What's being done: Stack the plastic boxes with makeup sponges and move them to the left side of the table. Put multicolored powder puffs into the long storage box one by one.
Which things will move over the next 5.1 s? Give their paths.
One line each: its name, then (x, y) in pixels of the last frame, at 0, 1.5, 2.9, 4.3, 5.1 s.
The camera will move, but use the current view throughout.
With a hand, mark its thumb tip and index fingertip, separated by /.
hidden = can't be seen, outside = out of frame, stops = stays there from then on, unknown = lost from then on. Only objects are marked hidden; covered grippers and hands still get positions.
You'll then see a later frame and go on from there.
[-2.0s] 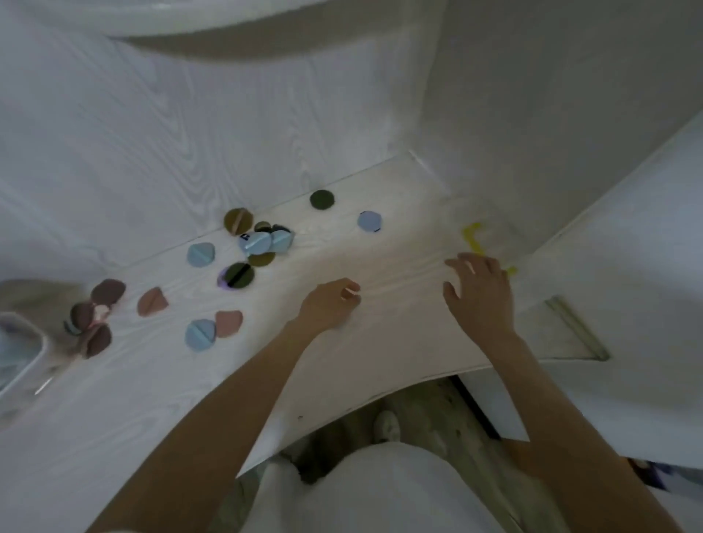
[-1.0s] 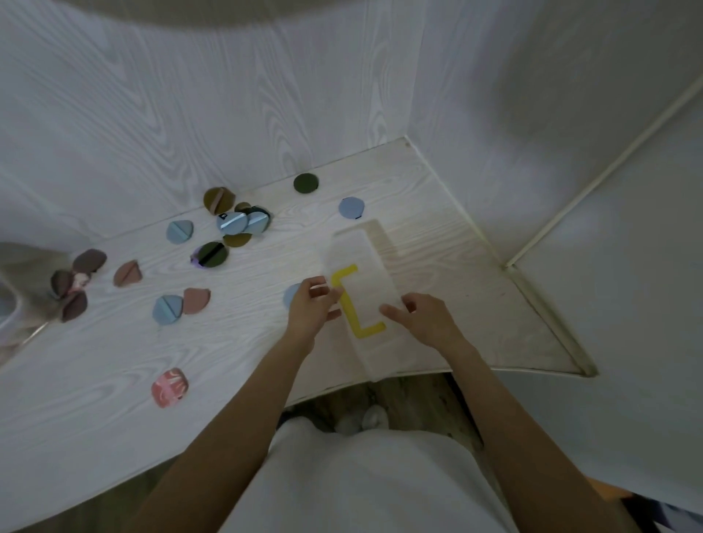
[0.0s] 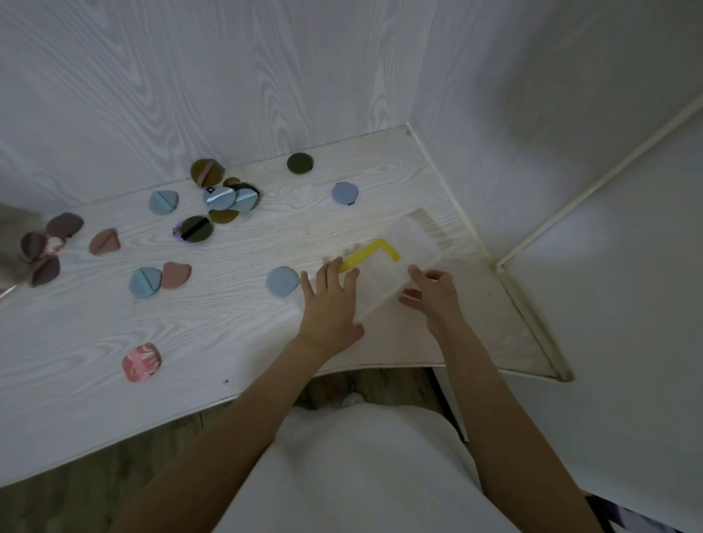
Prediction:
long clear storage box with yellow handle: (379, 267) (411, 278) (368, 264) stops
plain light blue puff: (282, 281) (282, 281) (277, 279) (397, 227) (357, 235)
light blue teardrop puff with ribbon: (145, 282) (145, 282) (145, 282) (358, 227) (359, 245)
pink marbled puff with ribbon: (141, 362) (141, 362) (141, 362) (154, 338) (154, 338)
left hand: (363, 324)/(352, 266) (373, 242)/(361, 209) (154, 364)/(135, 350) (350, 224)/(346, 222) (356, 264)/(359, 252)
right hand: (408, 267)/(419, 274) (434, 316)/(446, 274) (276, 284)/(271, 264) (407, 227)/(409, 219) (365, 231)/(359, 223)

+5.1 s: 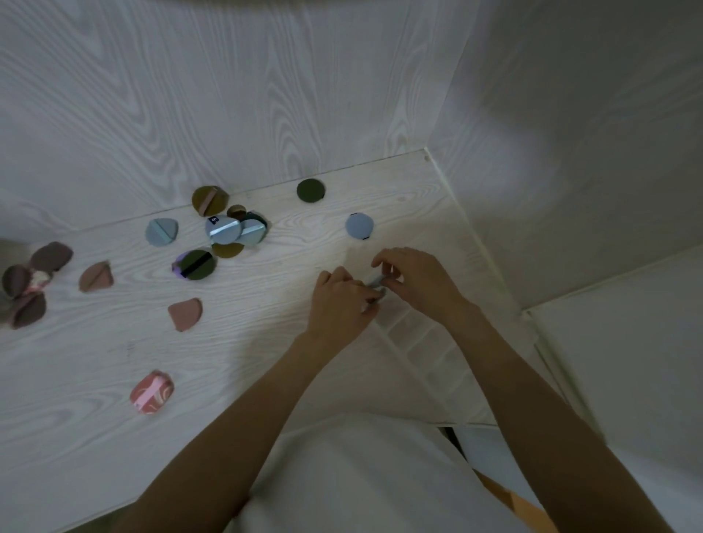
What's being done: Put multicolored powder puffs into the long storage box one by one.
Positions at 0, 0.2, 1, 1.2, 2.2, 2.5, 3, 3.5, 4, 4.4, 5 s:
plain light blue puff: (376, 281) (357, 290) (332, 290) (335, 289) (290, 293) (277, 284) (257, 274) (254, 283) (253, 288) (259, 288) hidden
light blue teardrop puff with ribbon: (378, 292) (357, 294) (334, 296) (335, 295) (295, 297) (282, 287) (262, 278) (259, 287) (258, 291) (263, 291) hidden
round blue puff with black ribbon: (359, 226) (359, 226) (359, 225) (346, 225) (291, 290) (277, 281) (258, 272) (254, 280) (252, 284) (259, 286) hidden
light blue puff with shiny ribbon: (225, 231) (225, 231) (225, 231) (225, 231) (225, 231) (224, 230) (237, 236) (248, 270) (251, 279) (256, 284) hidden
left hand: (374, 313)/(378, 301) (352, 308)/(355, 296) (330, 312)/(325, 294) (330, 306)/(331, 291) (282, 313)/(286, 299) (270, 309)/(272, 293) (245, 288)/(254, 284) (242, 293)/(254, 285) (243, 298)/(255, 290) (241, 299)/(253, 291) (239, 289)/(246, 289)
right hand: (385, 278)/(379, 269) (362, 279)/(360, 279) (364, 219)/(365, 211) (351, 225)/(351, 216) (288, 251)/(286, 247) (230, 228)/(234, 213) (251, 235)/(247, 225) (261, 271)/(252, 263) (265, 275)/(257, 271) (270, 281)/(268, 281) (255, 281)/(250, 281)

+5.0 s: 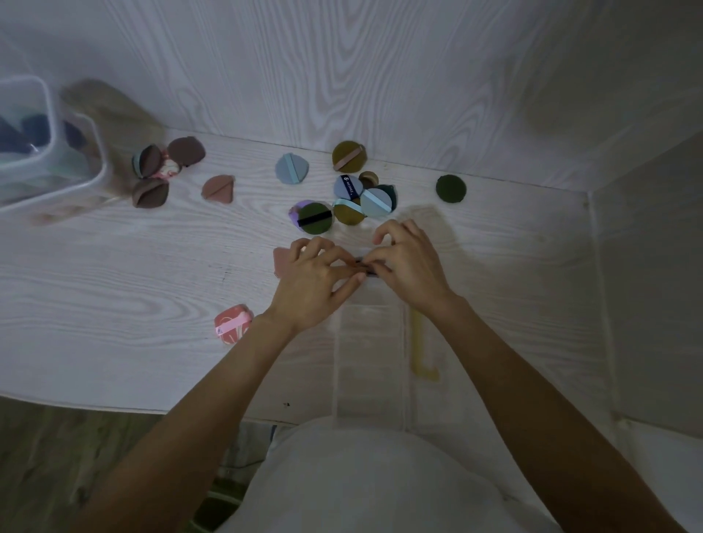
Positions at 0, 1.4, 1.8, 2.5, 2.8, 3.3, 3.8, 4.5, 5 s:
round light blue puff with pale ribbon: (376, 202) (416, 268) (370, 284) (361, 293) (363, 296) (366, 297) (367, 296) (368, 296) (376, 291)
blue puff with lettered black ribbon: (348, 187) (371, 290) (368, 298) (360, 302) (361, 301) (363, 301) (364, 302) (366, 300) (376, 297)
light blue teardrop puff with ribbon: (291, 168) (291, 168) (291, 168) (291, 168) (294, 167) (369, 264) (365, 285) (372, 287) (378, 286)
left hand: (362, 271)/(362, 270) (362, 289)/(363, 282) (360, 306)/(360, 295) (294, 188)/(293, 182) (296, 176)/(277, 162) (357, 267)/(361, 256) (351, 285)/(356, 274) (365, 293)/(372, 284) (366, 291)/(365, 292)
right hand: (370, 264)/(365, 262) (427, 272)/(432, 257) (378, 292)/(377, 287) (375, 298)/(374, 298) (377, 298)/(375, 293) (382, 297)/(375, 297) (381, 299)/(383, 299) (382, 295)/(381, 296) (395, 293)/(394, 290)

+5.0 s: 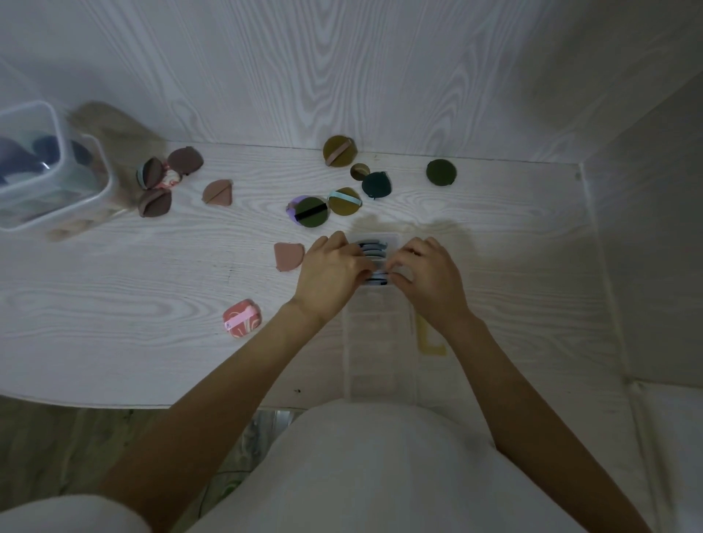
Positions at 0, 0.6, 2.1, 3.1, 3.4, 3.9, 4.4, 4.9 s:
long clear storage box with yellow handle: (381, 319) (381, 319) (381, 319) (381, 319) (381, 319) (353, 301) (346, 299) (348, 297)
round light blue puff with pale ribbon: (376, 277) (364, 276) (347, 267) stops
blue puff with lettered black ribbon: (376, 282) (365, 282) (342, 268) stops
light blue teardrop puff with ribbon: (377, 271) (364, 269) (346, 261) stops
pink marbled puff with ribbon: (242, 318) (242, 318) (380, 303) (366, 306) (362, 307) (340, 293) (332, 291) (331, 291)
dusty pink teardrop puff: (288, 256) (288, 256) (405, 283) (372, 299) (363, 301) (340, 288) (333, 286) (331, 287)
dusty pink puff with ribbon: (218, 192) (218, 192) (218, 192) (218, 192) (218, 192) (247, 209) (329, 271) (341, 276)
left hand: (364, 274)/(363, 275) (345, 271)/(351, 266) (386, 300)/(370, 302) (360, 312)/(368, 306) (269, 238)/(272, 224) (240, 206)/(233, 205) (323, 272)/(328, 261) (333, 277)/(341, 271)
right hand: (393, 275)/(391, 272) (380, 269)/(380, 268) (411, 284)/(419, 282) (378, 300)/(377, 309) (369, 303)/(372, 297) (350, 300)/(345, 286) (336, 287)/(331, 284) (337, 288)/(332, 285)

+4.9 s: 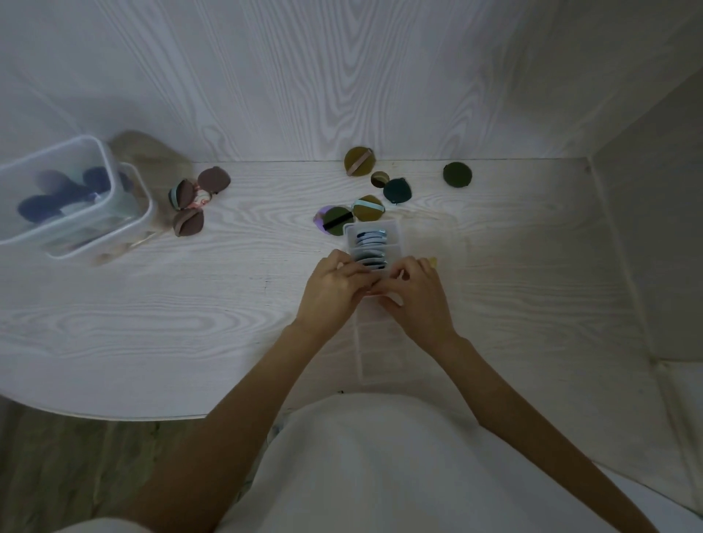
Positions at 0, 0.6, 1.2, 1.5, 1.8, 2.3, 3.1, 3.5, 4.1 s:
dusty pink puff with ribbon: (376, 279) (362, 285) (369, 281) (369, 281) (369, 281) (378, 282) hidden hidden hidden
pink and white patterned puff: (201, 198) (201, 198) (201, 201) (209, 202) (272, 191) (398, 265) (369, 284) stops
brown puff with teal ribbon: (182, 194) (182, 194) (182, 194) (194, 195) (228, 213) stops
left hand: (371, 281)/(376, 275) (322, 277)/(330, 270) (217, 287)/(200, 270) (222, 289)/(204, 272) (293, 282)/(287, 261) (367, 309)/(366, 287) (370, 297)/(374, 289) (370, 299)/(376, 294) (362, 307)/(368, 292)
right hand: (376, 290)/(369, 288) (366, 276)/(375, 280) (202, 202)/(184, 178) (211, 202)/(195, 170) (270, 196)/(272, 190) (404, 264)/(407, 262) (382, 289)/(383, 287) (387, 308)/(392, 308) (395, 311)/(396, 310)

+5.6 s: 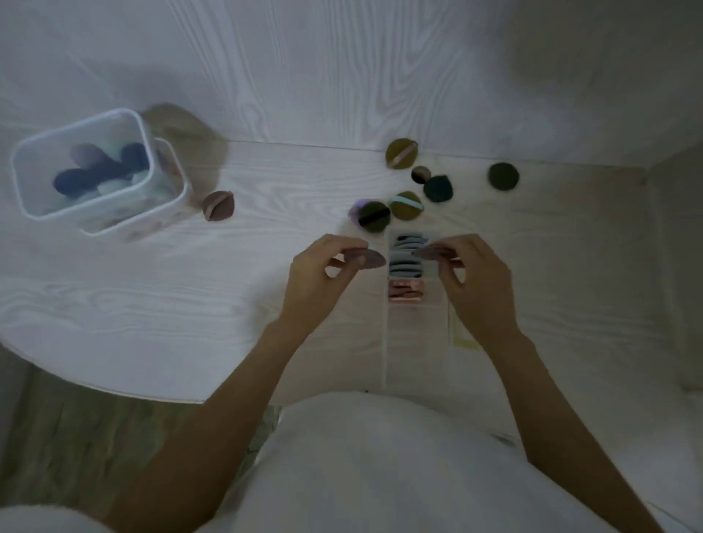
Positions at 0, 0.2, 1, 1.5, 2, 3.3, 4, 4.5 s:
long clear storage box with yellow handle: (417, 311) (417, 311) (417, 311) (417, 311) (417, 311) (384, 286) stops
plain brown puff: (434, 252) (493, 298) (475, 307) (416, 317) (394, 315) (368, 295) (374, 294) (377, 300)
brown puff with teal ribbon: (364, 258) (418, 301) (420, 329) (415, 326) (391, 317) (367, 298) (373, 298) (375, 302)
brown teardrop puff with brown ribbon: (218, 206) (218, 206) (218, 206) (218, 206) (218, 206) (298, 255) (372, 275) (376, 293)
left hand: (358, 256)/(363, 244) (417, 306)/(420, 299) (424, 333)/(420, 328) (410, 330)/(414, 325) (307, 271)/(314, 260) (295, 266)/(292, 260) (364, 282)/(368, 265) (377, 289)/(384, 283)
right hand: (442, 256)/(438, 245) (500, 305)/(493, 291) (481, 312)/(478, 294) (430, 314)/(424, 316) (410, 320)/(398, 316) (382, 300)/(371, 290) (386, 306)/(380, 290) (385, 304)/(380, 300)

